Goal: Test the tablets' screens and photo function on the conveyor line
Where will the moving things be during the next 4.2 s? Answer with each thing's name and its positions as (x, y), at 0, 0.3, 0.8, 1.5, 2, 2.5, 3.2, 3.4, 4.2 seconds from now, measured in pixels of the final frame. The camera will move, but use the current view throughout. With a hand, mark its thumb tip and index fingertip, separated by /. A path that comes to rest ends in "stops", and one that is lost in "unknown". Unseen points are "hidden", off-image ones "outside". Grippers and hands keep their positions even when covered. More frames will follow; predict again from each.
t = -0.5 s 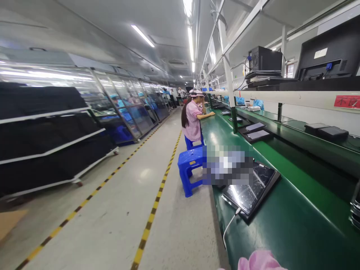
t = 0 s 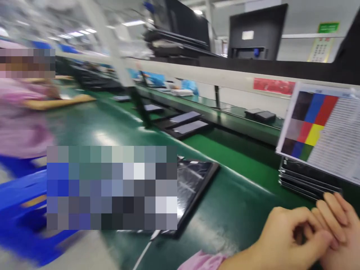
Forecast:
left hand: (333, 241)/(322, 247) (330, 236)/(329, 245) (327, 236)/(335, 244) (327, 236)/(338, 245) (329, 237)/(338, 247) (329, 237)/(340, 247) (329, 236)/(337, 245) (330, 239)/(339, 248) (332, 237)/(339, 245)
right hand: (335, 192)/(344, 227) (332, 190)/(339, 225) (335, 188)/(342, 228) (338, 191)/(343, 233) (342, 194)/(345, 236) stops

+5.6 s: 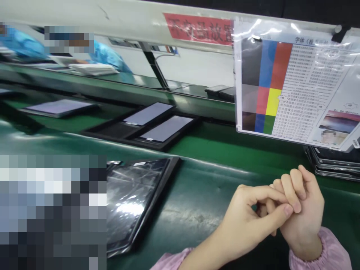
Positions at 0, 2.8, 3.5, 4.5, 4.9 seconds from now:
black foam tray: (144, 127) (170, 134) (236, 148) (242, 145) (247, 156)
black tablet with two labels: (148, 114) (148, 114) (224, 133) (230, 130) (235, 136)
black tablet with one label: (167, 128) (167, 128) (258, 154) (264, 145) (271, 156)
left hand: (292, 209)/(296, 214) (204, 149)/(198, 146) (275, 174)/(276, 158) (197, 146)/(192, 144) (205, 158)/(203, 157)
right hand: (299, 165)/(304, 202) (291, 177)/(288, 189) (285, 171)/(279, 170) (284, 163)/(282, 158) (292, 176)/(293, 164)

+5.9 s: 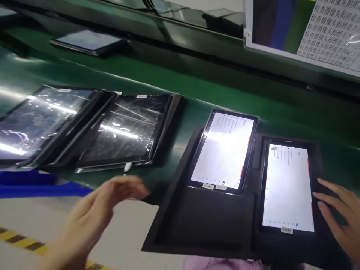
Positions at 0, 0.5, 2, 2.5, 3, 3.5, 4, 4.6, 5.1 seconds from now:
left hand: (127, 166)/(145, 174) (195, 108)/(203, 111) (206, 137)/(212, 122) (201, 151)/(210, 124) (201, 139)/(210, 125) (203, 131)/(213, 124) (202, 129)/(213, 124) (204, 128)/(214, 126) (205, 126)/(215, 126)
right hand: (313, 204)/(305, 194) (277, 188)/(270, 183) (299, 185)/(285, 180) unknown

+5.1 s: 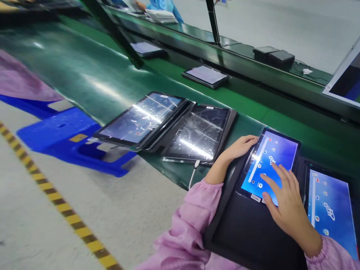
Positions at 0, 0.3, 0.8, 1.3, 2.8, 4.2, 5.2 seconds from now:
black tablet with two labels: (269, 167) (269, 167) (268, 168) (272, 168) (263, 175) stops
left hand: (258, 140)/(261, 141) (259, 140)/(262, 141) (258, 141)/(260, 140) (256, 142)/(260, 139) (257, 139)/(259, 128) stops
right hand: (267, 192)/(260, 178) (270, 190)/(265, 175) (285, 179)/(289, 162) (303, 170)/(303, 158) (282, 178)/(284, 159) (280, 178)/(282, 162) (287, 179)/(297, 158)

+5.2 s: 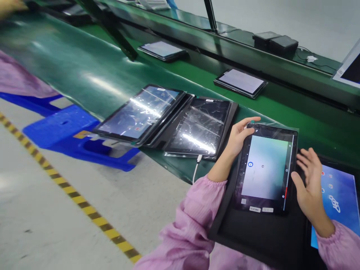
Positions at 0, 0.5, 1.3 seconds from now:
left hand: (256, 130)/(261, 120) (255, 130)/(261, 120) (254, 122)/(261, 120)
right hand: (292, 172)/(302, 151) (257, 179)/(247, 170) (318, 181)/(319, 160)

